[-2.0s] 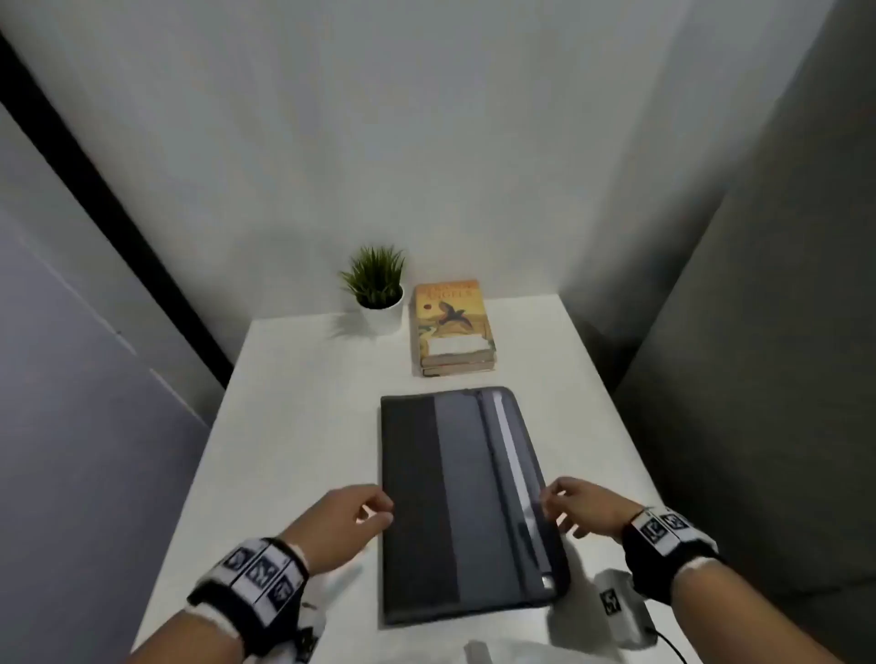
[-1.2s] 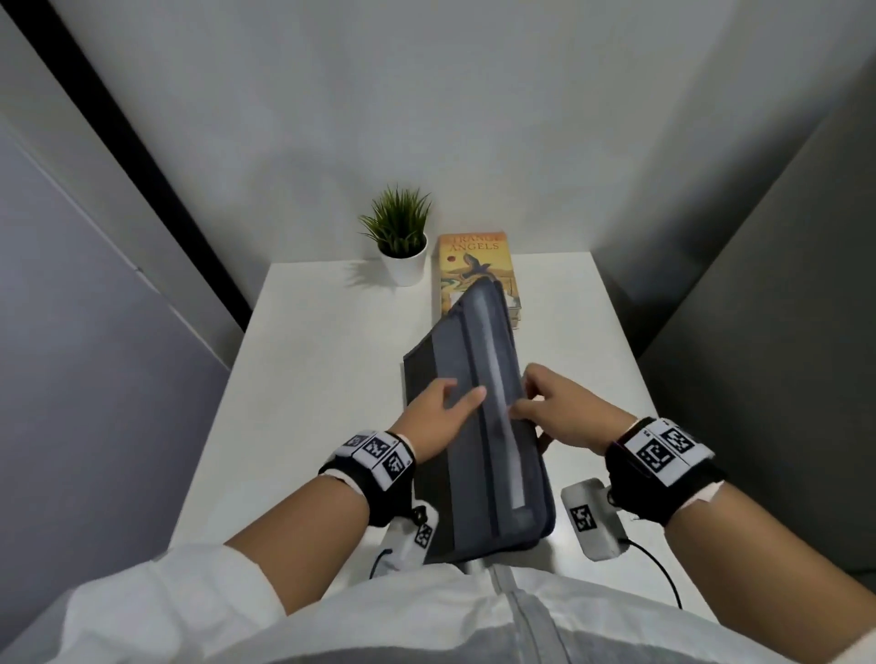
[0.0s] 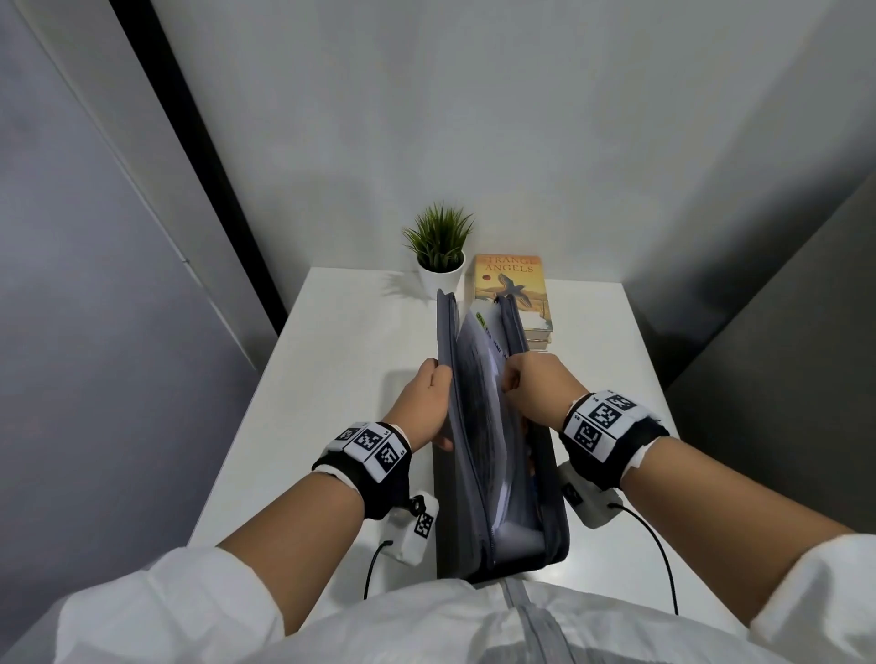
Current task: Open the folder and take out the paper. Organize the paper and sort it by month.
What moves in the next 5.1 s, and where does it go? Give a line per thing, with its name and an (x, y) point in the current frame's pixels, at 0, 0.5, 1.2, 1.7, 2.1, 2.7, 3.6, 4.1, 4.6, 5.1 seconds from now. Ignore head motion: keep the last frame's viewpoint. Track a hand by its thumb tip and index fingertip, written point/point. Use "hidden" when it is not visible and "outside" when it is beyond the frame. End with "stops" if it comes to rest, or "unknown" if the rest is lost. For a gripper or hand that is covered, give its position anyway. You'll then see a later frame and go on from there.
grey and black zip folder: (493, 438) (496, 443) (481, 481) (455, 435) (340, 408) (353, 352) (355, 344) stops
stack of month-labelled papers: (490, 424) (501, 423) (578, 398) (632, 374) (550, 398) (519, 484) (502, 511) stops
left hand: (445, 368)/(454, 386) (461, 369)/(468, 385) (467, 372)/(458, 384) (436, 348)/(436, 351) (416, 483)/(402, 418) (365, 441)/(396, 397) (456, 417)/(461, 421) (438, 432)/(446, 420) (441, 423)/(447, 428) (450, 430)/(454, 428)
right hand: (513, 380)/(508, 388) (477, 390)/(521, 401) (599, 366)/(595, 359) (686, 355)/(672, 352) (597, 385)/(584, 380) (556, 471)/(577, 480) (536, 472)/(562, 424) (516, 458)/(501, 450) (518, 457)/(490, 418) (524, 461)/(504, 444)

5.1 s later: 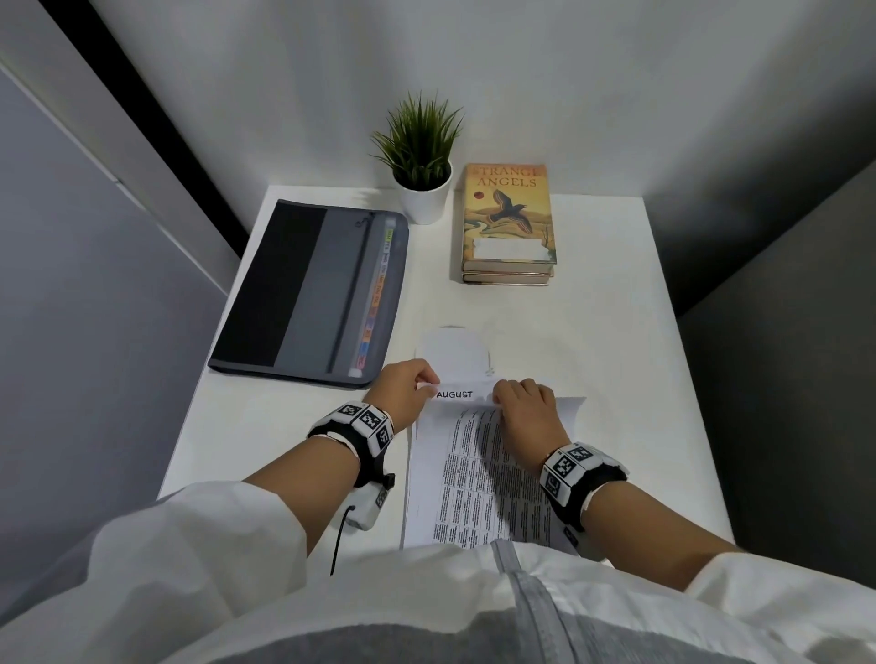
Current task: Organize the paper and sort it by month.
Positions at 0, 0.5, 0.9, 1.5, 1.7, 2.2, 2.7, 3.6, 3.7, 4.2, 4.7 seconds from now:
left hand: (433, 386)/(437, 384) (420, 377)/(430, 367) (431, 381)/(434, 380) (435, 381)/(430, 386) (437, 385)/(431, 392) (438, 398)/(434, 398) (443, 401)/(439, 394) (452, 393)/(441, 392) (445, 381)/(437, 390) (451, 395)/(437, 396) (445, 398)/(436, 399)

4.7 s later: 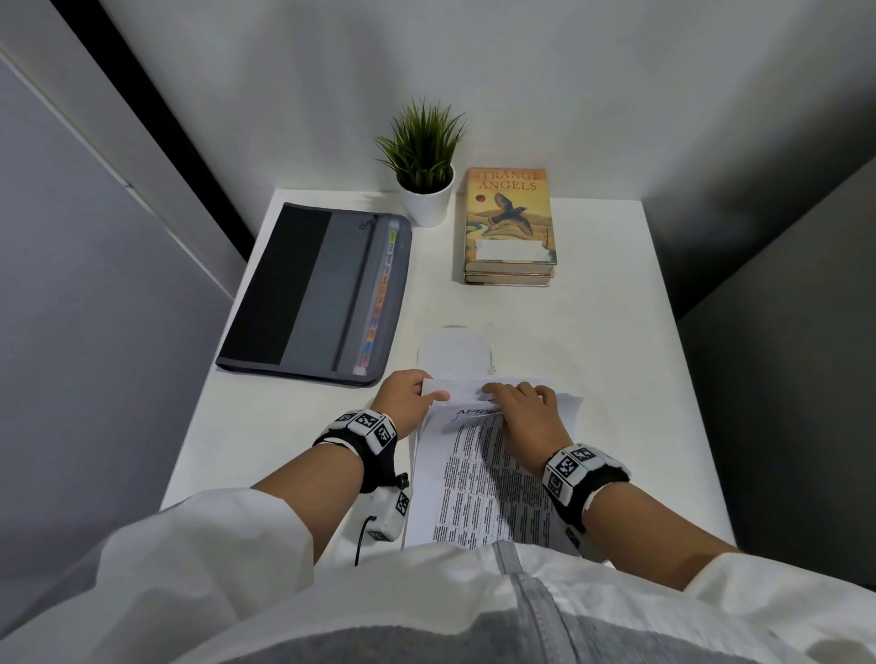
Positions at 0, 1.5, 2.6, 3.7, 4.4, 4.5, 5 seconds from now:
left hand: (447, 395)/(439, 396) (422, 404)/(443, 406) (430, 386)/(443, 367) (438, 382)/(439, 381) (452, 382)/(445, 369) (445, 385)/(442, 383) (449, 391)/(444, 391)
right hand: (516, 424)/(483, 392) (516, 422)/(498, 404) (483, 392)/(475, 382) (488, 405)/(484, 393) (487, 418)/(490, 417) stops

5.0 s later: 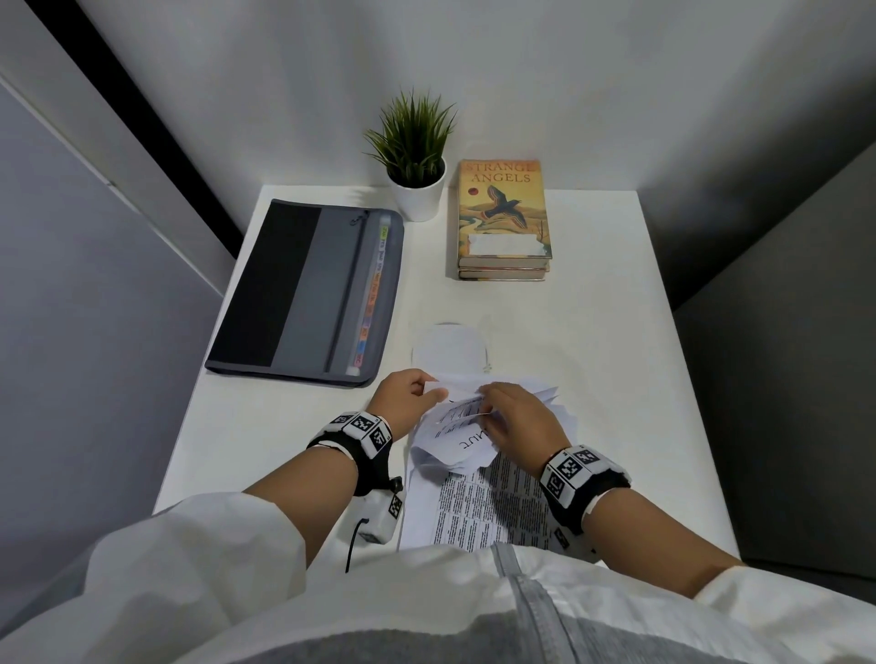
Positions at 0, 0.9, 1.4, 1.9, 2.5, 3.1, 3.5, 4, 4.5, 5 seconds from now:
left hand: (444, 390)/(439, 390) (436, 383)/(432, 399) (425, 379)/(415, 361) (439, 390)/(423, 395) (435, 390)/(416, 400) (440, 395)/(422, 406) (430, 384)/(409, 396) (437, 381)/(416, 400) (447, 397)/(437, 397) (446, 401)/(438, 398)
right hand: (483, 417)/(485, 415) (484, 421)/(485, 420) (482, 426)/(484, 422) (479, 427)/(479, 422) (480, 432)/(483, 425) stops

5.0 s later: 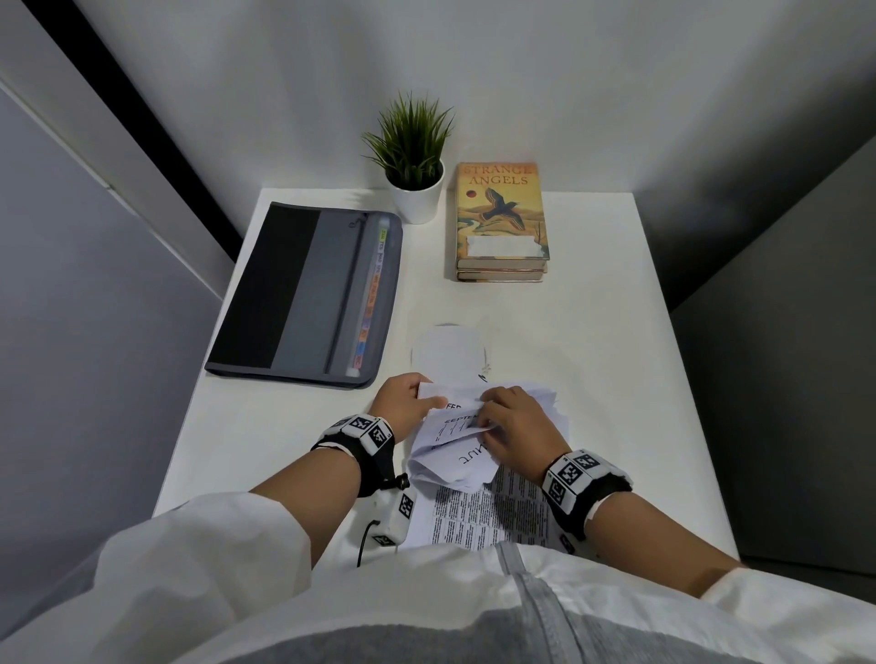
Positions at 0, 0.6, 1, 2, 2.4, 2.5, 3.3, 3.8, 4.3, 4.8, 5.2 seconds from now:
left hand: (446, 402)/(437, 399) (448, 403)/(439, 396) (434, 391)/(412, 405) (448, 397)/(438, 403) (440, 409)/(444, 409) (441, 411)/(447, 411) (444, 410)/(424, 416) (444, 405)/(437, 410) (445, 401)/(430, 409) (441, 397)/(424, 410) (432, 388)/(409, 401)
right hand: (483, 436)/(482, 428) (483, 437)/(483, 430) (485, 435)/(486, 430) (480, 430)/(473, 427) (485, 403)/(485, 399) (479, 403)/(483, 403) (486, 423)/(481, 416) (487, 430)/(483, 425) (491, 433)/(484, 426) (491, 437)/(484, 429) (498, 439)/(485, 429)

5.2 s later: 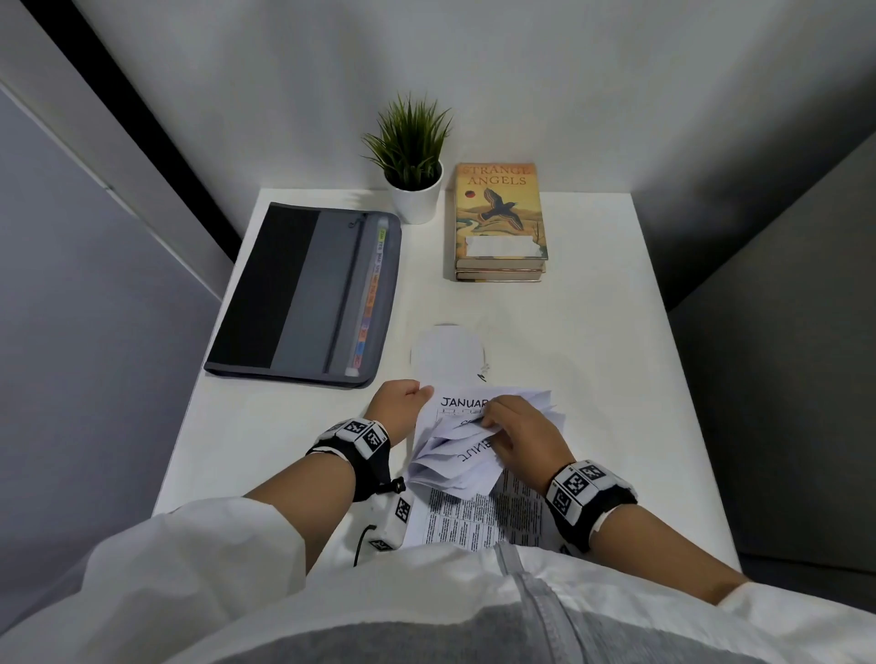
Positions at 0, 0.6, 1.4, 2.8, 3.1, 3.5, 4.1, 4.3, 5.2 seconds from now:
left hand: (431, 387)/(408, 401) (436, 392)/(410, 403) (445, 401)/(425, 412) (432, 389)/(432, 400) (442, 397)/(436, 402) (442, 399)/(432, 406) (437, 396)/(432, 395) (437, 392)/(435, 394) (431, 382)/(453, 395)
right hand: (497, 438)/(484, 428) (500, 441)/(488, 429) (492, 439)/(484, 428) (493, 438)/(485, 430) (491, 439)/(482, 430) (491, 438)/(484, 430) (487, 434)/(483, 429) (485, 430)/(483, 427) (487, 411)/(495, 407)

